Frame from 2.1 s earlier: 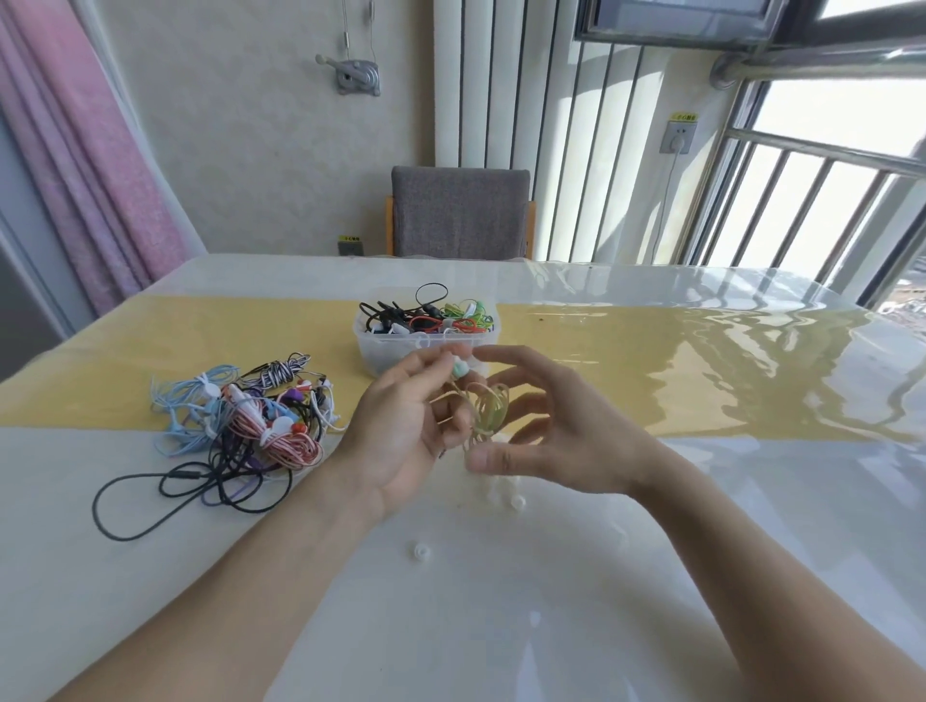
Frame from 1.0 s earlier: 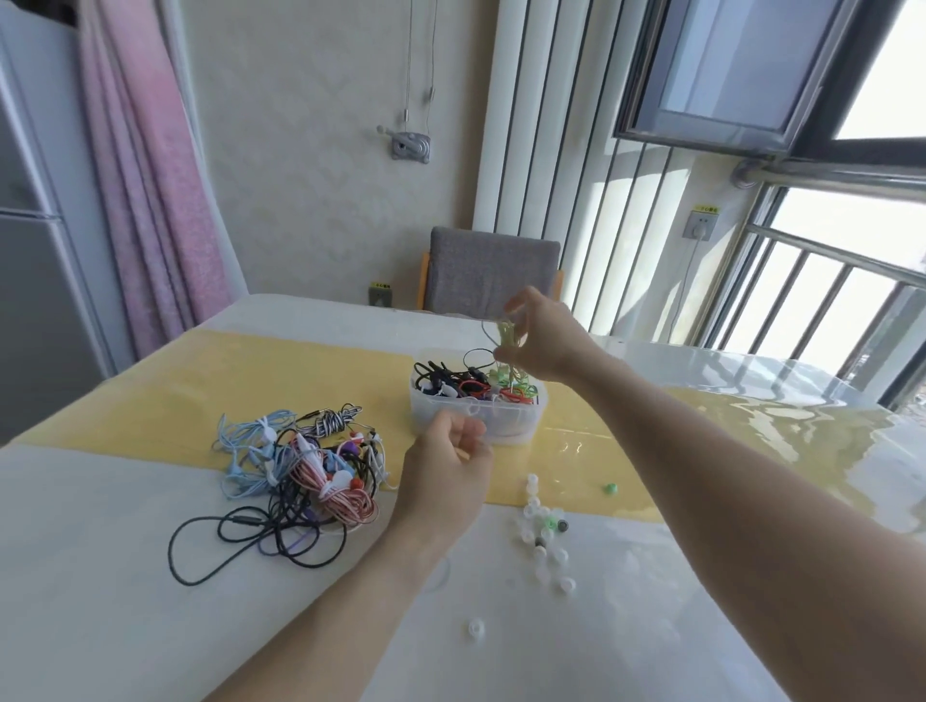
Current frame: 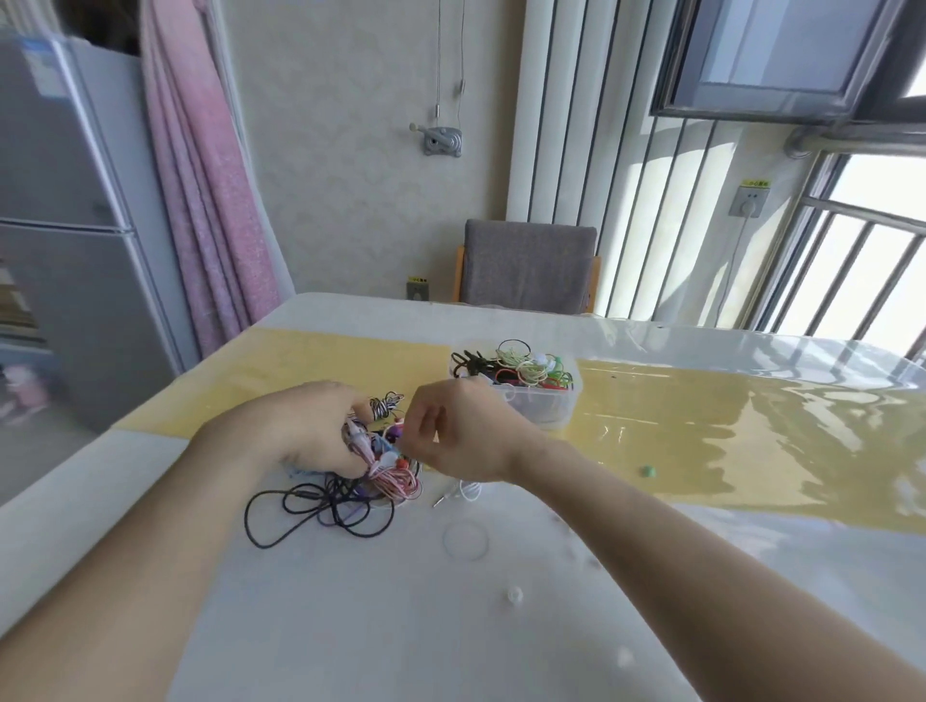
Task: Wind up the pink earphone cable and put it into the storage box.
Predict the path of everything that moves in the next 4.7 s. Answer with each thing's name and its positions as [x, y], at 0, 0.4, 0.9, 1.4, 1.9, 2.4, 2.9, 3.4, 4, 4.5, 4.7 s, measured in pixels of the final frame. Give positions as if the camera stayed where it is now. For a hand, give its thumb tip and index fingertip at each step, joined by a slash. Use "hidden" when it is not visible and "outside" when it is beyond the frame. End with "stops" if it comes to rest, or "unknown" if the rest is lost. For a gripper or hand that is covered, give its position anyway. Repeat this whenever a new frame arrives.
pink earphones: [385, 466] [376, 451] [406, 426] [466, 348] [549, 323] [582, 316] [601, 392] [657, 437] [612, 619] [625, 627] [624, 628]
left hand: [363, 463]/[370, 423] [354, 435]/[372, 419] [324, 406]/[357, 414] [458, 387]/[456, 357] [453, 396]/[450, 405] [480, 401]/[506, 372] [580, 425]/[602, 431] [584, 419]/[594, 418] [603, 432]/[586, 483] [602, 493]/[612, 511] [599, 489]/[608, 491]
right hand: [409, 438]/[416, 441] [395, 465]/[400, 446] [442, 393]/[427, 392] [487, 358]/[470, 373] [552, 342]/[522, 345] [579, 343]/[556, 332] [615, 416]/[593, 396] [684, 427]/[671, 423] [598, 560]/[634, 594] [617, 540]/[627, 535] [621, 550]/[620, 554]

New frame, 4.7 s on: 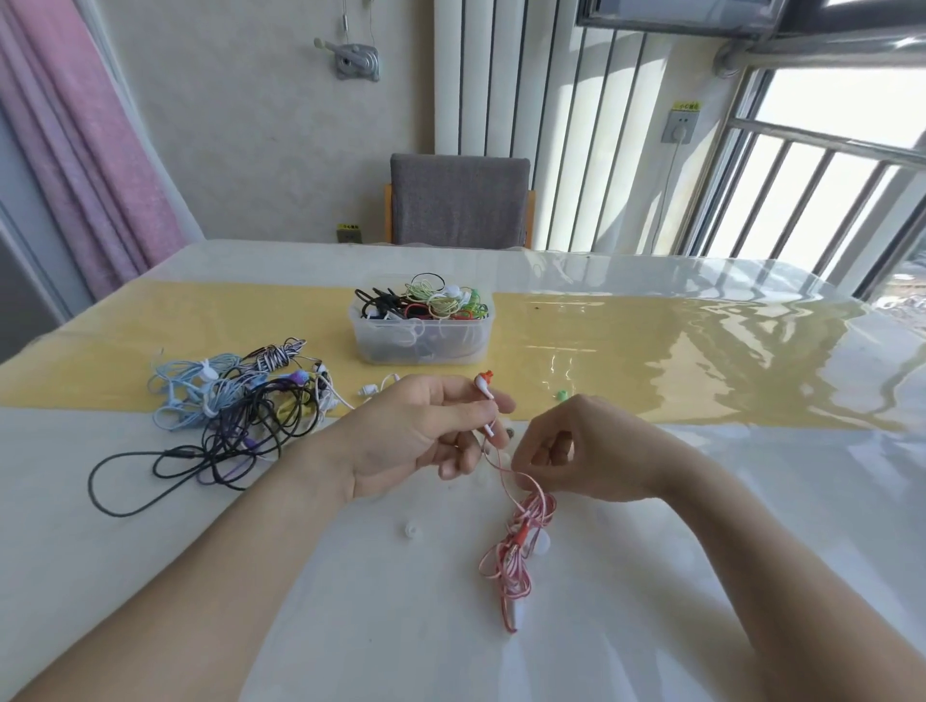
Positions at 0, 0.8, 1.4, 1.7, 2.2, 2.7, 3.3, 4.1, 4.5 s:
white silicone ear tip: hidden [530, 365] [511, 379] [512, 383] [521, 392] [519, 411] [516, 426] stops
left hand: [496, 413]/[510, 416] [500, 391]/[517, 414] [502, 389]/[512, 418] [500, 391]/[512, 416] [505, 407]/[511, 433] [510, 417]/[512, 447] [506, 430]/[500, 465] stops
right hand: [525, 473]/[524, 476] [536, 374]/[532, 364] [517, 383]/[518, 388] [528, 383]/[511, 380] [523, 408]/[519, 402] [528, 418]/[515, 422] [523, 435]/[512, 429] [531, 436]/[517, 430] [533, 435]/[516, 424]

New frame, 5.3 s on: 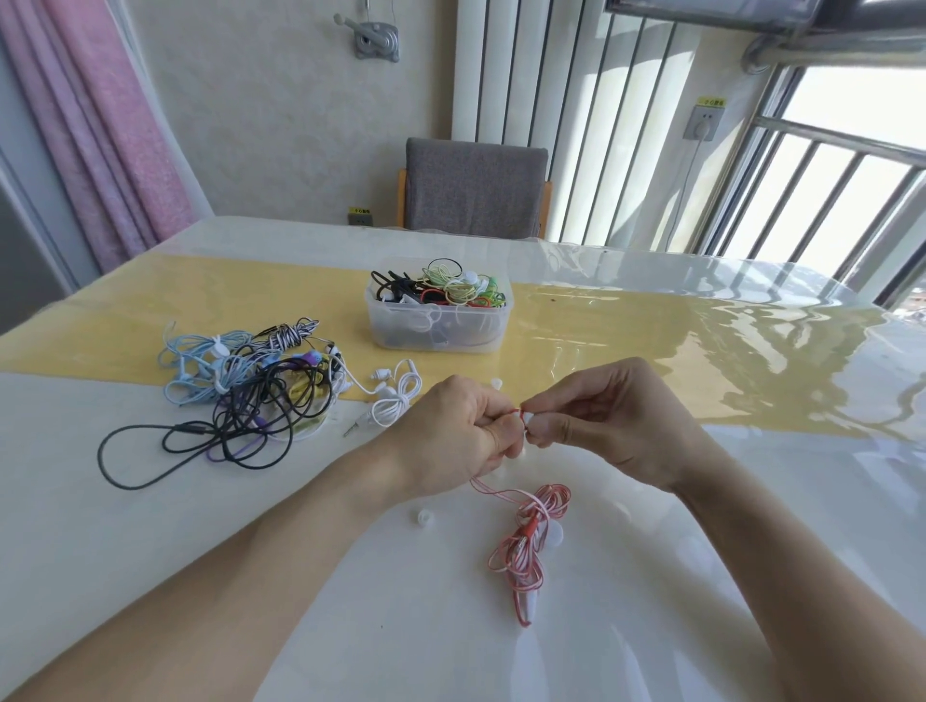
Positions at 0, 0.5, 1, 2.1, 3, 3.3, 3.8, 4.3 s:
white silicone ear tip: [528, 420] hidden hidden [512, 389] [517, 386] [517, 387] [518, 387] hidden
left hand: [513, 421]/[506, 456] [537, 394]/[548, 454] [517, 376]/[498, 429] [497, 345]/[531, 421] [509, 347]/[549, 421] [519, 361]/[544, 440] [523, 366]/[541, 448] [506, 350]/[562, 431]
right hand: [533, 429]/[524, 415] [537, 428]/[522, 418] [517, 408]/[522, 408] [518, 397]/[512, 394] [522, 395]/[515, 394] [521, 399]/[511, 391] [523, 399]/[521, 395] [512, 395]/[516, 389]

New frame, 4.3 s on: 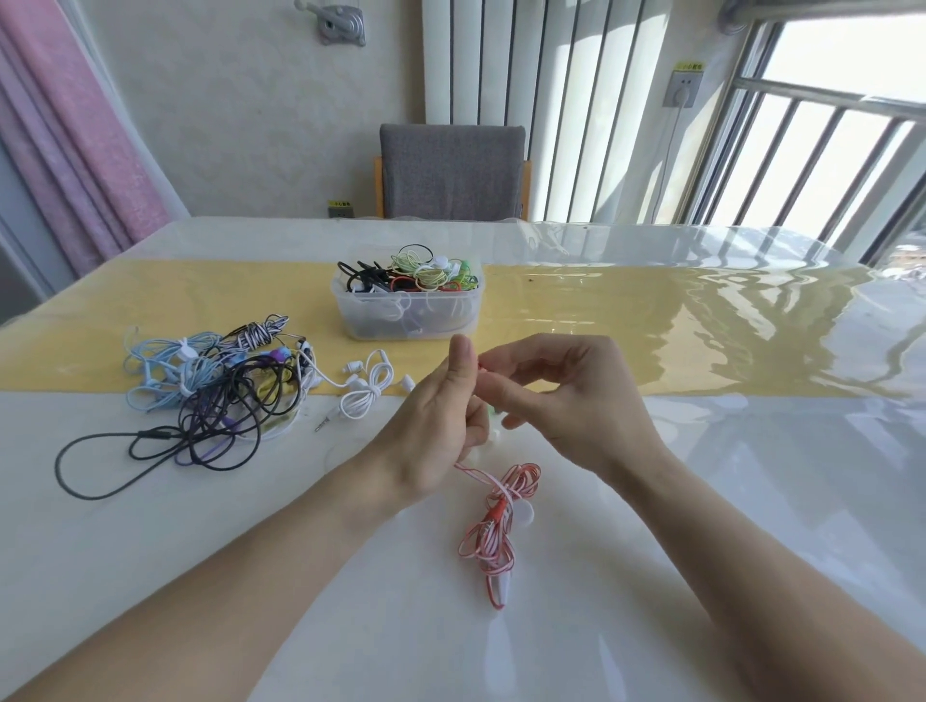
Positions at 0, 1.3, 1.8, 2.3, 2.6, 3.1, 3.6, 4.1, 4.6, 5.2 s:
pink earphones: [499, 518] [499, 517] [499, 517] [489, 554] [488, 530] [503, 515] stops
white silicone ear tip: hidden hidden [485, 370] [453, 373] [455, 365] [468, 358] [452, 348] [448, 367] [435, 374] [421, 381]
white silicone ear tip: [395, 509] [395, 509] [395, 509] [437, 446] [461, 410] [500, 352] [486, 370] [488, 368] [489, 364] [486, 371]
left hand: [466, 333]/[527, 411] [476, 363]/[469, 383] [474, 370]/[472, 390] [456, 374]/[447, 391] [454, 367]/[460, 358] [476, 391]/[482, 364] [476, 375]/[473, 346] [482, 381]/[481, 358] [479, 374]/[482, 357] [482, 377]/[477, 365]
right hand: [477, 379]/[482, 372] [496, 375]/[494, 367] [494, 370]/[501, 346] [400, 509]/[398, 487] [417, 465]/[416, 471] [500, 362]/[508, 347] [489, 383]/[485, 369] [489, 395]/[495, 368] [502, 376]/[493, 360] [504, 383]/[487, 374]

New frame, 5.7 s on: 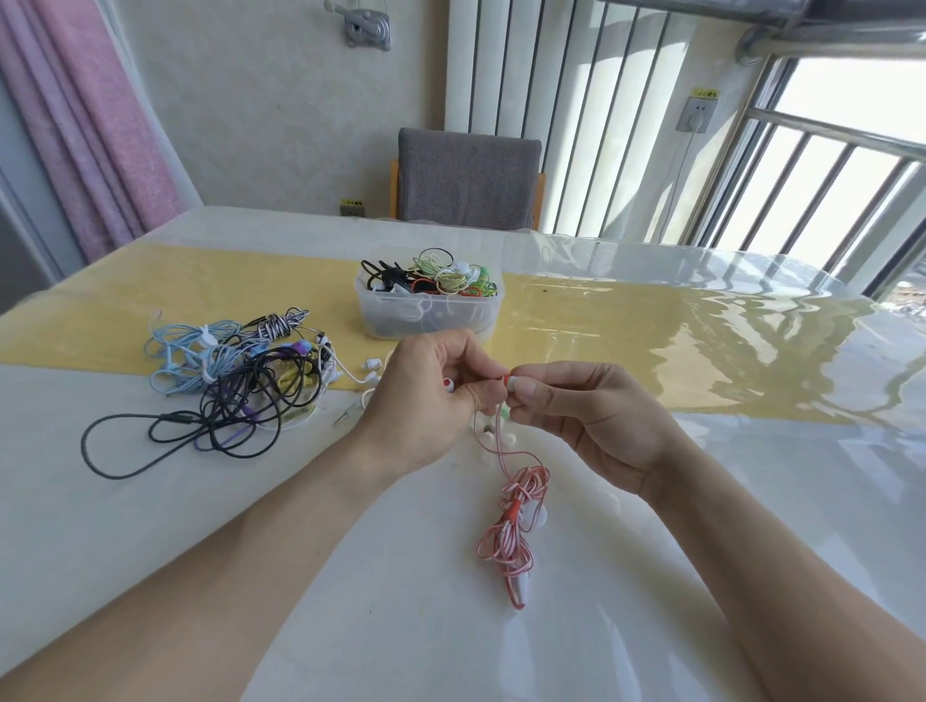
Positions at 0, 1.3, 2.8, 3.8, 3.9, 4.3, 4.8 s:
pink earphones: [514, 518] [507, 516] [490, 517] [482, 507] [484, 503] [502, 350] [435, 206]
white silicone ear tip: [449, 384] hidden [458, 423] [445, 390] [445, 388] hidden hidden
white silicone ear tip: [511, 382] [514, 359] [512, 380] [467, 375] [465, 373] hidden hidden
left hand: [503, 388]/[502, 378] [512, 366]/[503, 355] [507, 401]/[521, 404] [478, 350]/[485, 355] [472, 358]/[486, 351] [465, 318]/[506, 345] [408, 319]/[419, 309]
right hand: [524, 396]/[508, 386] [517, 373]/[513, 359] [524, 369]/[506, 369] [471, 569]/[485, 456] [489, 548]/[486, 489] [492, 374]/[507, 340] [413, 221]/[434, 203]

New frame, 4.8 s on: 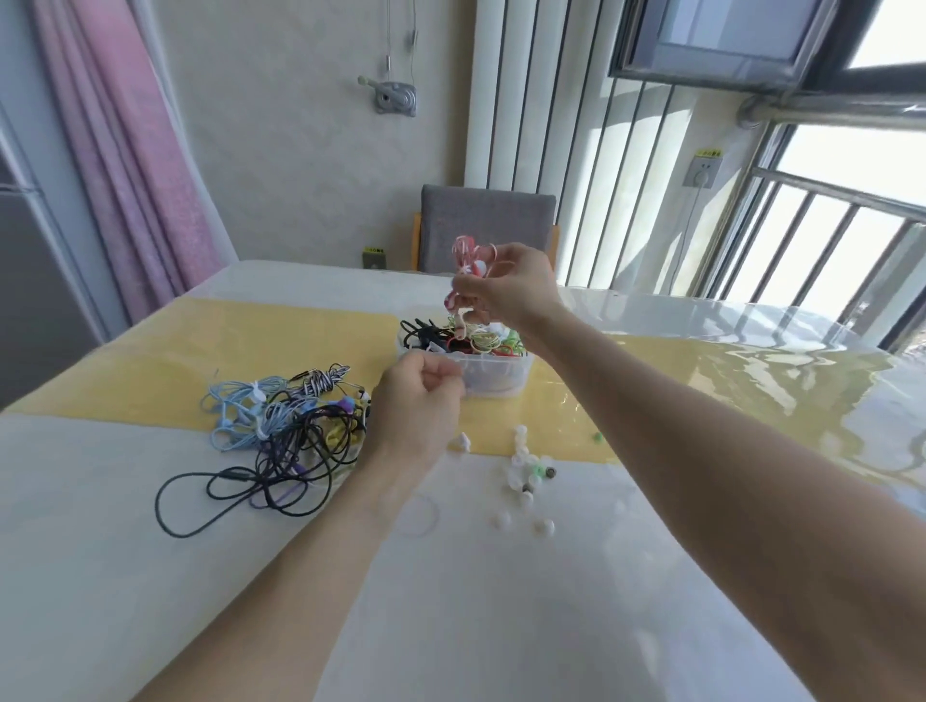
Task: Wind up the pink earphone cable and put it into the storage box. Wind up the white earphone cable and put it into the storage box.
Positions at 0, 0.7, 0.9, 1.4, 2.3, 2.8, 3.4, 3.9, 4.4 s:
pink earphones: [472, 272] [441, 332] stops
white earphones: [460, 440] [460, 440] [422, 432] [482, 356] [548, 447] [544, 456] [538, 462] [530, 465] [534, 456]
white silicone ear tip: [546, 527] [546, 527] [546, 527] [546, 527] [546, 527] [546, 527] [536, 478] [527, 434] [541, 427]
left hand: [452, 381]/[462, 372] [417, 448]/[424, 414] [437, 448]/[415, 436] [447, 335]/[452, 355] [546, 443]/[537, 448] [532, 431]/[545, 433] [535, 430]/[522, 445] [529, 421]/[536, 439] [522, 416]/[529, 421]
right hand: [454, 289]/[474, 273] [462, 305]/[461, 319] [464, 391]/[419, 385] [462, 377]/[471, 363] [566, 429]/[544, 423] [571, 434]/[546, 423] [549, 488]/[550, 491] [536, 442]/[535, 432] [542, 439]/[543, 431]

